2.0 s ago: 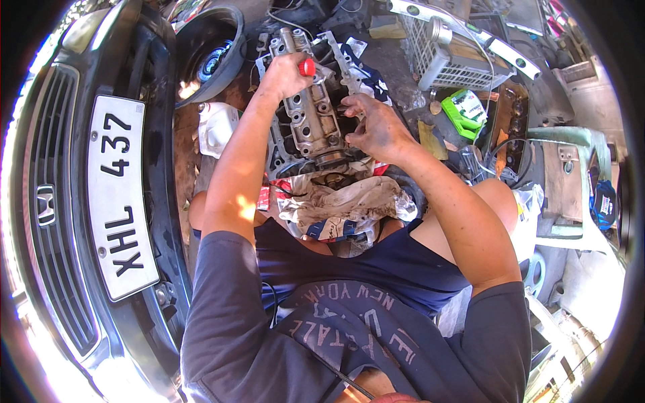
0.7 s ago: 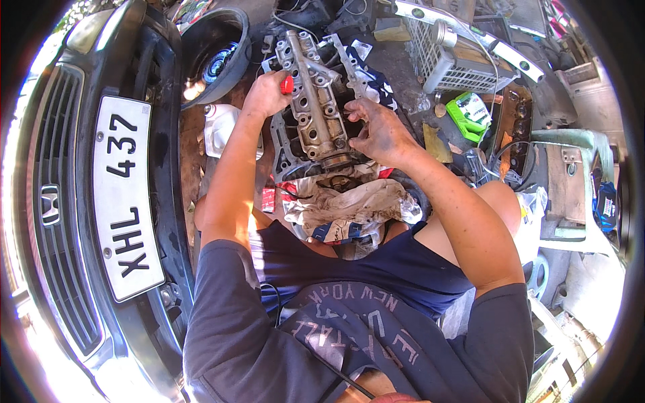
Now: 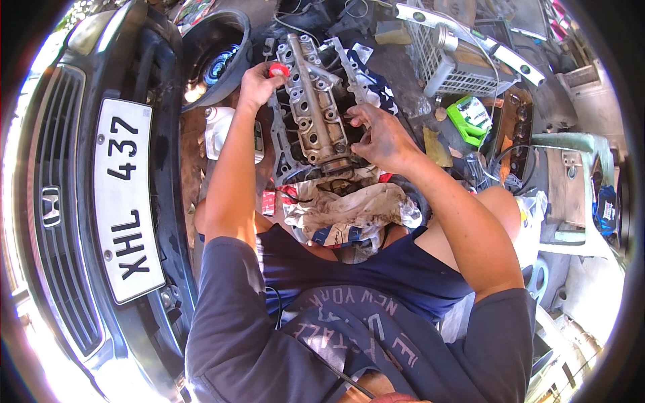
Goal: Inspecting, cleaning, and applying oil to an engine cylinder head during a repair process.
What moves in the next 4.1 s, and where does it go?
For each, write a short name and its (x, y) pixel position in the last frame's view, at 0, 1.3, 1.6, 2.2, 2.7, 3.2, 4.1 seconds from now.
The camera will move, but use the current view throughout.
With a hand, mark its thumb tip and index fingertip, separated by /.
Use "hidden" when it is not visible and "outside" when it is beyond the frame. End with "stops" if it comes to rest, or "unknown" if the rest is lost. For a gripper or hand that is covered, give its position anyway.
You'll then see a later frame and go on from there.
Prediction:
red bottle cap: (278, 71) (282, 61) (282, 62) (301, 49) (311, 52) (300, 44) (275, 40)
left hand: (285, 79)/(280, 67) (281, 69)/(281, 53) (281, 70)/(281, 55) (301, 55)/(300, 42) (303, 61)/(307, 50) (302, 52)/(301, 37) (272, 47)/(274, 36)

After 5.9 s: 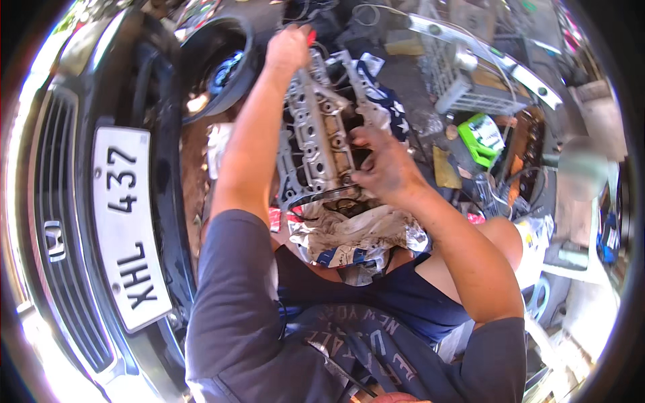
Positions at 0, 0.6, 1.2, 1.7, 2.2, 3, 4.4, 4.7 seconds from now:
red bottle cap: (310, 38) (338, 150) (359, 147) (331, 152) (309, 163) (326, 169) (314, 143) (324, 144)
white oil jug with green label: (219, 147) (219, 147) (236, 155) (234, 190) (226, 250) (262, 244) (215, 206) (228, 178)
left hand: (306, 47)/(309, 35) (331, 169)/(330, 140) (228, 152)/(209, 150) (213, 189)/(197, 169) (200, 232)/(205, 197) (238, 227)/(266, 196) (183, 209)/(182, 171) (206, 177)/(195, 152)
right hand: (357, 174)/(358, 136) (336, 171)/(338, 133) (355, 164)/(356, 134) (331, 172)/(323, 139) (311, 186)/(298, 148) (327, 188)/(319, 157) (308, 171)/(303, 126) (320, 169)/(315, 129)

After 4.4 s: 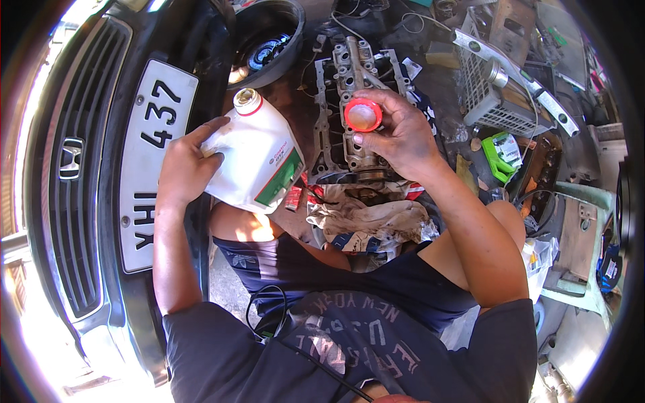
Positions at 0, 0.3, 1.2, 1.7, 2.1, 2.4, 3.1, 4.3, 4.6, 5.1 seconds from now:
red bottle cap: (363, 115) (369, 120) (390, 39) (379, 34) (376, 37) (375, 38) (377, 38) (350, 42) stops
white oil jug with green label: (255, 156) (261, 144) (270, 137) stops
left hand: (217, 158)/(225, 120) (238, 140)/(231, 114) (257, 148)/(250, 141) (258, 149)/(252, 141) (258, 146)/(251, 139) (258, 146)/(250, 139) (258, 145)/(251, 138) stops
right hand: (353, 139)/(356, 99) (362, 143)/(363, 106) (386, 51)/(385, 32) (381, 44)/(371, 26) (381, 43)/(366, 29) (382, 44)/(364, 30) (381, 44)/(367, 29) (356, 46)/(335, 36) stops

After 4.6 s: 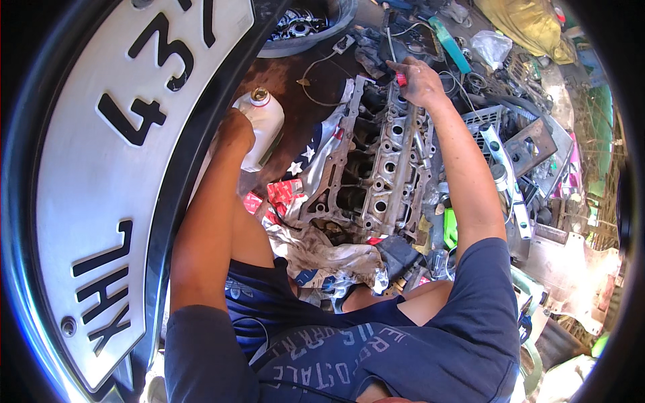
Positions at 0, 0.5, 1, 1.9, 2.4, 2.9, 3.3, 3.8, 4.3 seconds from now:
red bottle cap: (401, 79) (403, 78) (385, 69) (310, 80) (259, 95) stops
left hand: (240, 132)/(231, 117) (240, 130)/(231, 117) (243, 128)/(235, 114) (238, 132)/(234, 119) (237, 129)/(234, 112) (240, 124)/(231, 87) (268, 148)/(274, 116) (273, 205)/(275, 179) (278, 221)/(282, 199)
right hand: (406, 87)/(389, 63) (408, 86)/(392, 62) (382, 82)/(375, 50) (244, 104)/(256, 91) (295, 134)/(303, 123) (492, 280)/(498, 275) (425, 278)/(427, 276) (417, 271)/(425, 272) (417, 274)/(419, 273)

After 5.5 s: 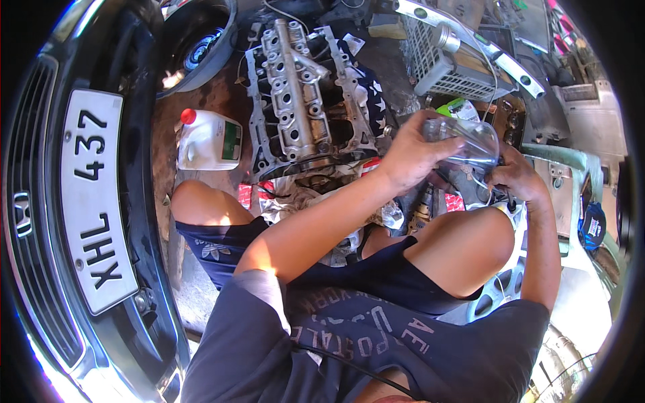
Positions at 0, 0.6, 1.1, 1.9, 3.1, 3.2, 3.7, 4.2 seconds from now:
clear plastic cup: (462, 143) (370, 155) (352, 153) (343, 146) (304, 143) (300, 141) (264, 171) hidden
bunch of long bolts: (482, 163) (365, 210) (366, 224) (365, 224) (349, 206) (348, 205) (341, 195) (341, 187)
left hand: (463, 145)/(445, 121) (321, 148)/(332, 138) (293, 173)/(307, 154) (289, 172)/(299, 155) (230, 161)/(252, 142) (222, 157)/(246, 141) (223, 176)/(235, 162) (293, 184)/(300, 178)
right hand: (488, 178)/(472, 149) (363, 237)/(352, 194) (359, 242)/(344, 206) (363, 211)/(344, 198) (355, 214)/(340, 188) (356, 215)/(338, 187) (351, 214)/(345, 187) (344, 203)/(341, 185)

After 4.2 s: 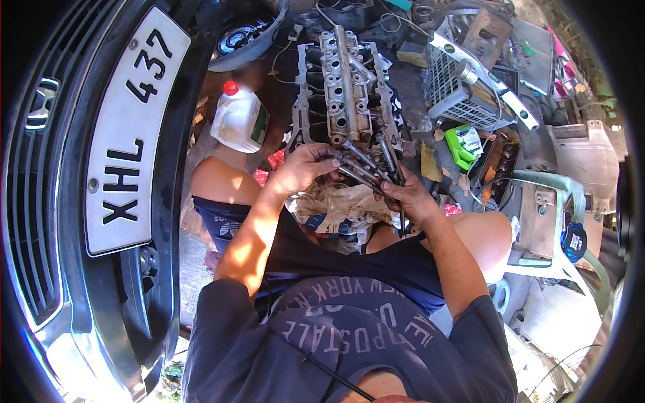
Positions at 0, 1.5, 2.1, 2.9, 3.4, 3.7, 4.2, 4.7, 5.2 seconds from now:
bunch of long bolts: (379, 171) (404, 140) (402, 144) (418, 137) (424, 141) (426, 137) (428, 136) (486, 154) (474, 146)
long steel bolt: (355, 174) (336, 128) hidden hidden hidden hidden hidden hidden hidden
long steel bolt: hidden hidden (382, 139) (387, 135) (369, 123) (324, 95) (329, 99) hidden hidden
left hand: (338, 162)/(342, 159) (332, 134)/(328, 133) (363, 124)/(357, 115) (363, 108)/(369, 107) (338, 87)/(350, 91) (321, 79)/(314, 77) (333, 104)/(330, 97) (333, 102)/(329, 94) (332, 107)/(319, 103)
right hand: (382, 183)/(377, 170) (405, 154)/(402, 144) (399, 158)/(396, 151) (418, 149)/(398, 134) (425, 160)/(406, 136) (419, 155)/(406, 136) (416, 156)/(406, 142) (479, 162)/(468, 144) (466, 157)/(455, 140)

